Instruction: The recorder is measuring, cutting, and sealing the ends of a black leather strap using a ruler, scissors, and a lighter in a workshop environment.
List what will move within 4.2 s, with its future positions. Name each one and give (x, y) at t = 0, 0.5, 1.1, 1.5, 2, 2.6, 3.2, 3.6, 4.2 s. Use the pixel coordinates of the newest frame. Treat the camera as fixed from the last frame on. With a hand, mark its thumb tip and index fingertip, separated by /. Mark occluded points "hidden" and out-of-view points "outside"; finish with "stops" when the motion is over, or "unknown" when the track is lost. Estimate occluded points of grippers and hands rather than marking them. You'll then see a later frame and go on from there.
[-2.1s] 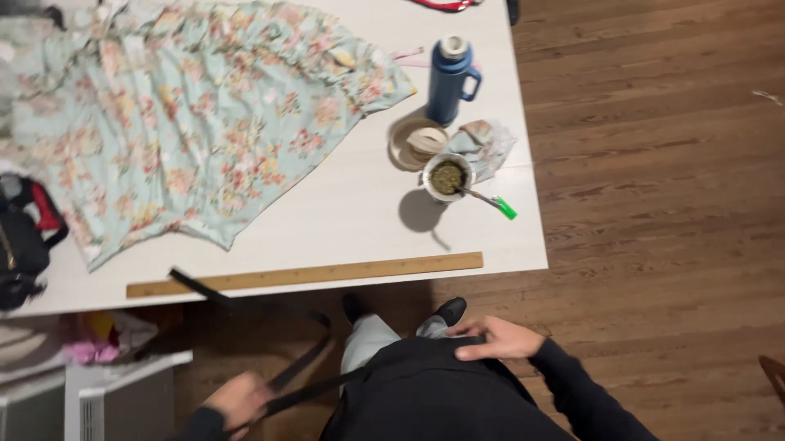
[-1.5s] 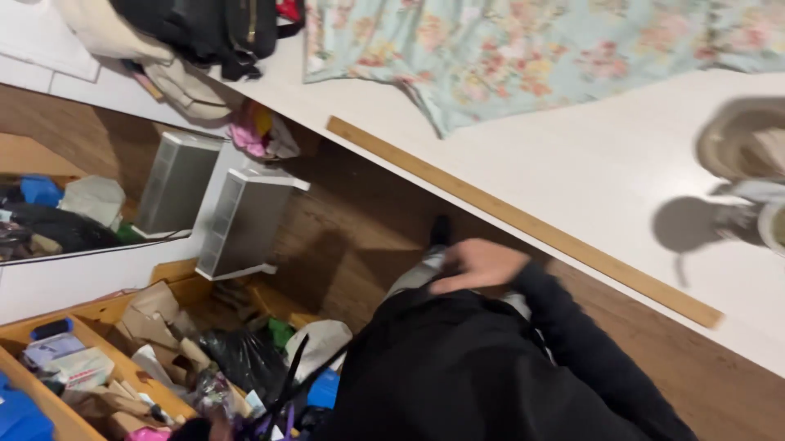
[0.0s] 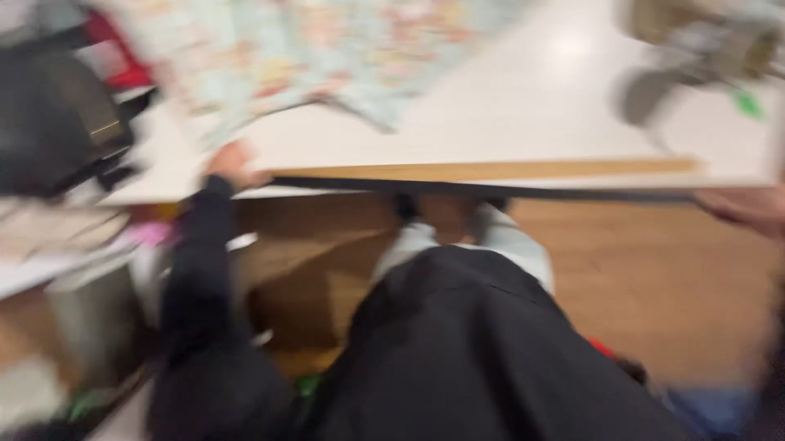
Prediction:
black strap with roll: (478, 190) (439, 168) (454, 178) (631, 187) (663, 182) (661, 182) (666, 182) (693, 191) (613, 241)
left hand: (269, 176)/(252, 154) (231, 165)/(209, 149) (243, 168)/(218, 142) (602, 197)/(599, 183) (660, 186)/(658, 175) (647, 187)/(654, 173) (652, 190)/(657, 178) (676, 196)/(682, 183) (587, 235)/(603, 232)

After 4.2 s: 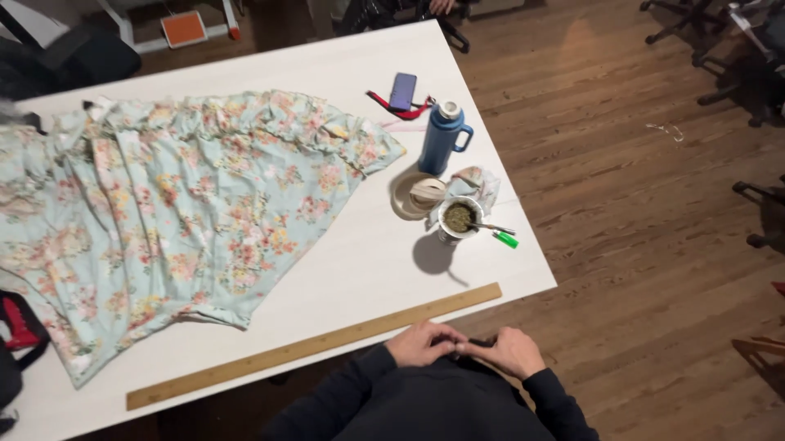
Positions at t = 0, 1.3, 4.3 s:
black strap with roll: (476, 344) (262, 438) (347, 346)
left hand: (450, 346)/(463, 340) outside/(207, 438) (162, 401)/(143, 417)
right hand: (463, 349)/(499, 358) outside/(337, 423) (434, 299)/(447, 293)

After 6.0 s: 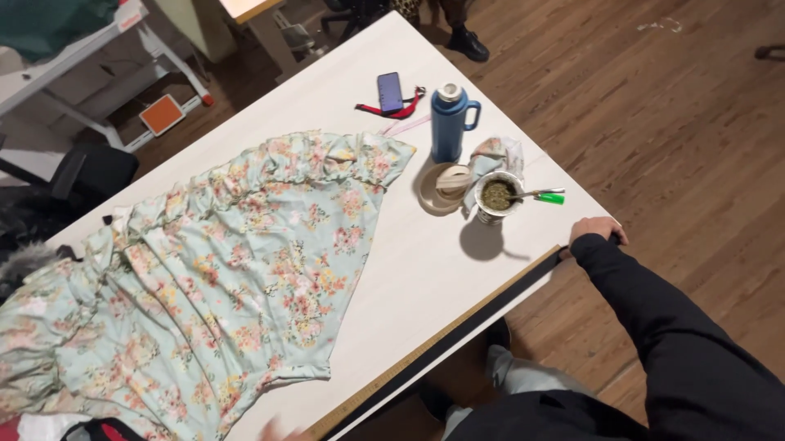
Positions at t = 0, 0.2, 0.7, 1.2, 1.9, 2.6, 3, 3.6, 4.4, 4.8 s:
black strap with roll: (448, 343) (508, 291) (564, 244) (559, 243) (544, 288) outside (322, 428) (315, 415) (314, 409) (333, 393)
right hand: (561, 256)/(596, 237) (560, 255)/(595, 235) (564, 253)/(597, 236) (559, 252)/(589, 237) (557, 289)/(576, 265) (435, 385)/(453, 363) (407, 384)/(442, 362) (394, 358)/(423, 338) (401, 342)/(432, 332) (399, 347)/(430, 332)

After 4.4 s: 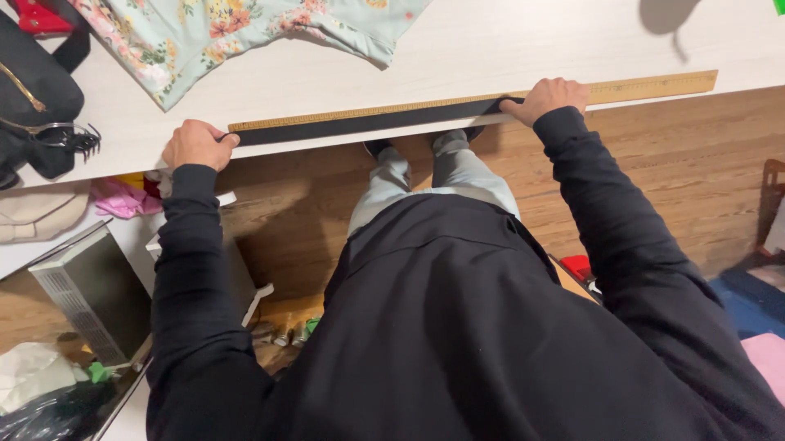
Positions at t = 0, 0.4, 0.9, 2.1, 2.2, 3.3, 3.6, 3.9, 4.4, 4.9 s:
black strap with roll: (370, 123) (392, 120) (521, 111) (586, 60) (602, 65) outside outside outside outside outside
left hand: (237, 139)/(222, 141) (259, 121)/(250, 102) (511, 111)/(510, 108) (508, 98)/(504, 99) (521, 98)/(513, 99) outside outside outside outside outside
right hand: (502, 109)/(545, 117) (504, 112)/(549, 115) (518, 112)/(551, 112) (602, 69)/(612, 52) (617, 75)/(616, 61) outside outside outside outside outside

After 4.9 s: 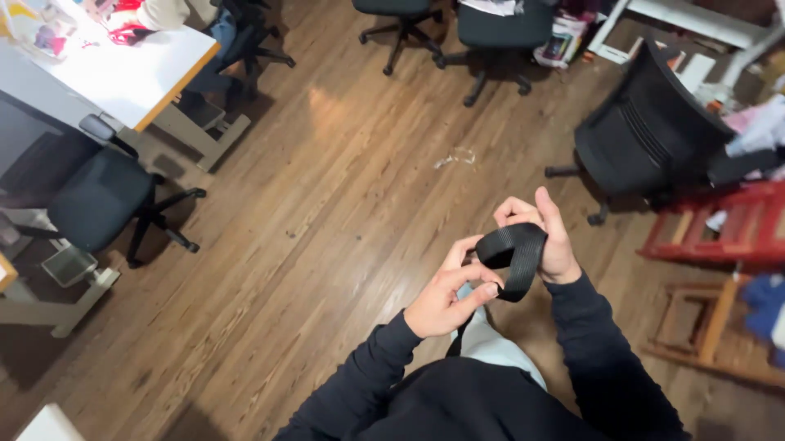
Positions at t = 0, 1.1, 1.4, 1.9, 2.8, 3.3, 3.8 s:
black strap with roll: (515, 251) outside outside outside outside outside outside
left hand: (492, 291)/(497, 287) outside outside outside outside outside outside
right hand: (545, 190)/(508, 233) outside outside outside outside outside outside

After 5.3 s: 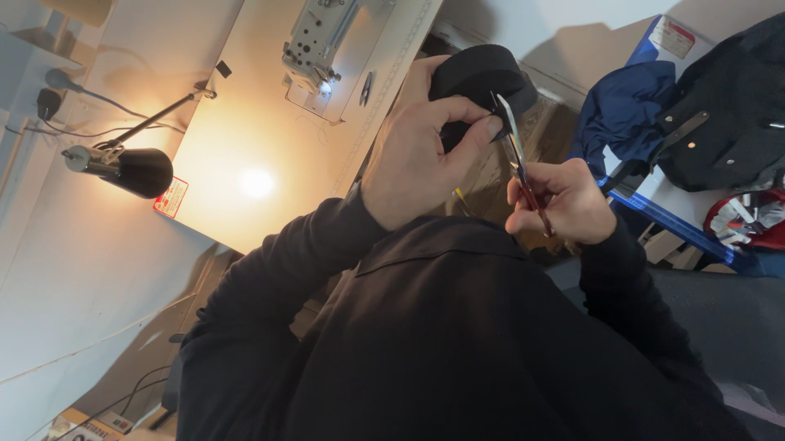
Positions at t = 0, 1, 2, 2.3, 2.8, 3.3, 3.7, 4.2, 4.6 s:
black strap with roll: (481, 86) (497, 110) (508, 129) (519, 139) (515, 134) (459, 126) (373, 143) (296, 252) (300, 283)
red-handled scissors: (519, 169) (524, 183) (528, 206) (536, 212) (528, 201) (473, 173) (397, 173) (353, 243) (332, 277)
left hand: (494, 128)/(488, 122) (516, 148)/(503, 145) (521, 170)/(509, 163) (530, 180)/(517, 173) (523, 177)/(513, 165) (471, 161)/(463, 153) (396, 168)/(388, 167) (319, 258)/(320, 257) (325, 284)/(326, 283)
right hand: (506, 229)/(519, 202) (517, 248)/(512, 205) (500, 252)/(514, 219) (523, 265)/(521, 225) (507, 250)/(522, 217) (490, 231)/(496, 200) (461, 208)/(454, 184) (457, 193)/(453, 216) (421, 237)/(421, 233)

